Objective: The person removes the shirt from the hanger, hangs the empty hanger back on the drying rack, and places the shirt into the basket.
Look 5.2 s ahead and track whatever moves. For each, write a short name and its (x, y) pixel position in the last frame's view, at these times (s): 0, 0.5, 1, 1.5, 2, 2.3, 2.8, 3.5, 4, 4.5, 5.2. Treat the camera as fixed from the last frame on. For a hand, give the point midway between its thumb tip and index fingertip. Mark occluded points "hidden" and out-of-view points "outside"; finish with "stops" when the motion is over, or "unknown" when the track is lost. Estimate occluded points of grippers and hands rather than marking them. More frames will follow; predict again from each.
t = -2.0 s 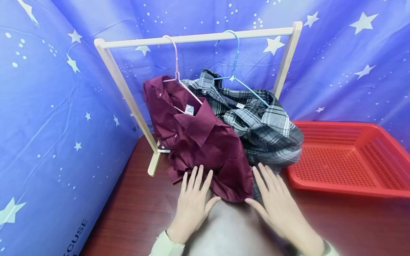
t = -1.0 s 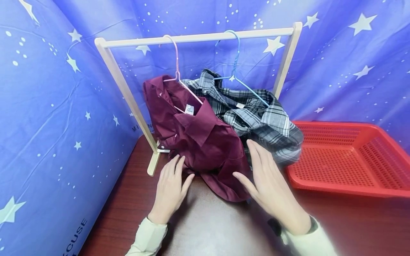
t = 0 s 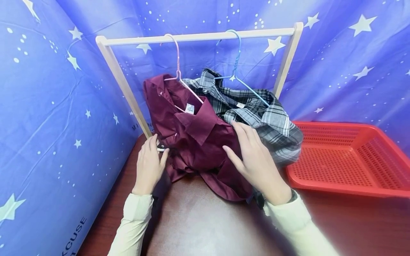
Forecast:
maroon shirt: (199, 142) (199, 142) (199, 142) (197, 142) (196, 141) (196, 142) (195, 141) (198, 139) (206, 145) (211, 155) (211, 166)
pink wire hanger: (180, 84) (180, 84) (180, 84) (180, 84) (179, 84) (178, 84) (177, 85) (182, 78) (193, 87) (198, 108) (202, 132)
left hand: (166, 142) (154, 131) (145, 128) (148, 128) (148, 128) (149, 128) (148, 128) (149, 128) (149, 128) (149, 128) (146, 132)
right hand: (233, 135) (226, 128) (223, 124) (223, 124) (218, 126) (219, 125) (219, 124) (229, 120) (242, 130) (249, 146) (255, 162)

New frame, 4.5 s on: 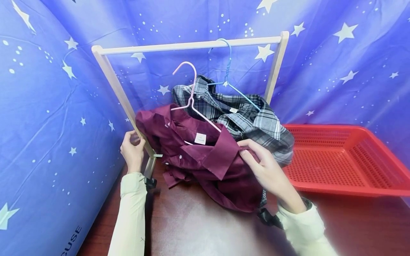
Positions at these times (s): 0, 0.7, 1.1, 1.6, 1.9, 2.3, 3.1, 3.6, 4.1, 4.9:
maroon shirt: (206, 159) (206, 170) (205, 173) (204, 172) (203, 173) (201, 174) (199, 175) (197, 174) (196, 174) (199, 171)
pink wire hanger: (192, 113) (196, 136) (197, 145) (194, 152) (192, 159) (190, 163) (191, 166) (188, 169) (186, 169) (191, 168)
left hand: (144, 134) (141, 138) (137, 145) (151, 150) (167, 162) (171, 167) (171, 170) (173, 170) (180, 167) (188, 166)
right hand: (243, 149) (249, 165) (249, 172) (249, 177) (248, 181) (246, 184) (238, 189) (237, 190) (236, 189) (238, 185)

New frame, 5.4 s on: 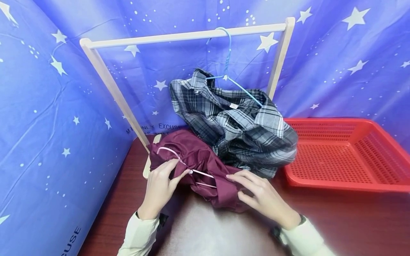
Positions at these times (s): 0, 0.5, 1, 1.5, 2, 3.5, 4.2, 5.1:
pink wire hanger: (188, 171) (187, 171) (188, 170) (186, 168) (182, 162) (182, 161) (180, 162) (171, 162)
left hand: (190, 167) (189, 165) (189, 164) (187, 164) (183, 158) (182, 158) (180, 156) (172, 157)
right hand: (239, 185) (233, 189) (222, 193) (239, 196) (254, 191) (260, 174) (257, 180) (257, 182)

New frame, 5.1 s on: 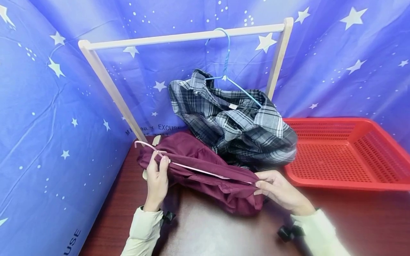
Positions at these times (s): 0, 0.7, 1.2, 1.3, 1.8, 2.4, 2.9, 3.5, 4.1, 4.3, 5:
maroon shirt: (202, 172) (202, 172) (201, 173) (201, 173) (199, 174) (198, 178) (199, 179) (201, 180) stops
pink wire hanger: (170, 163) (172, 164) (168, 162) (168, 162) (169, 162) (177, 166) (180, 167) (182, 165) (188, 162) (191, 161) (200, 161)
left hand: (172, 158) (172, 158) (168, 157) (168, 157) (171, 156) (178, 158) (182, 158) (179, 158) (175, 158) (174, 158) (166, 158)
right hand: (257, 183) (244, 179) (250, 170) (252, 170) (251, 173) (236, 180) (232, 183) (239, 180) (249, 177) (251, 176) (261, 175)

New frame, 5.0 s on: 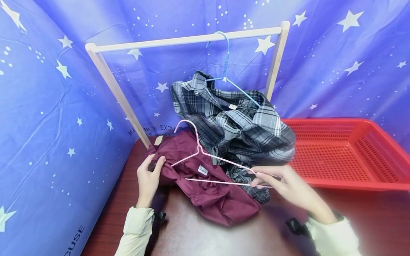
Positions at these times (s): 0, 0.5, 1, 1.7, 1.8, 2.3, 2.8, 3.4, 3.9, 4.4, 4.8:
pink wire hanger: (201, 159) (205, 158) (210, 157) (213, 153) (213, 153) (213, 152) (212, 153) (209, 152) (209, 148) (208, 143) (201, 136)
left hand: (168, 157) (166, 159) (165, 161) (166, 165) (166, 166) (155, 155) (139, 136) (140, 131) stops
right hand: (260, 173) (266, 175) (271, 175) (274, 173) (273, 172) (273, 172) (272, 172) (269, 170) (267, 169) (263, 164) (256, 160)

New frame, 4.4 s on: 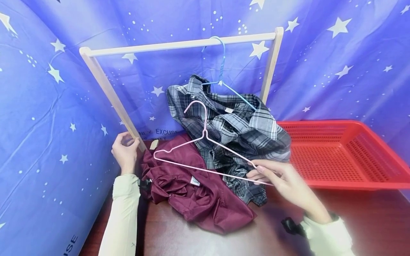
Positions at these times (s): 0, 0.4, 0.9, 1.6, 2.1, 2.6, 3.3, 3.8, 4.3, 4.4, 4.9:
pink wire hanger: (204, 146) (198, 139) (192, 123) (190, 98) (184, 89) (177, 94) stops
right hand: (260, 167) (253, 162) (247, 150) (242, 134) (229, 124) (220, 126) (215, 142) (204, 161) (191, 173) (189, 176) (180, 176)

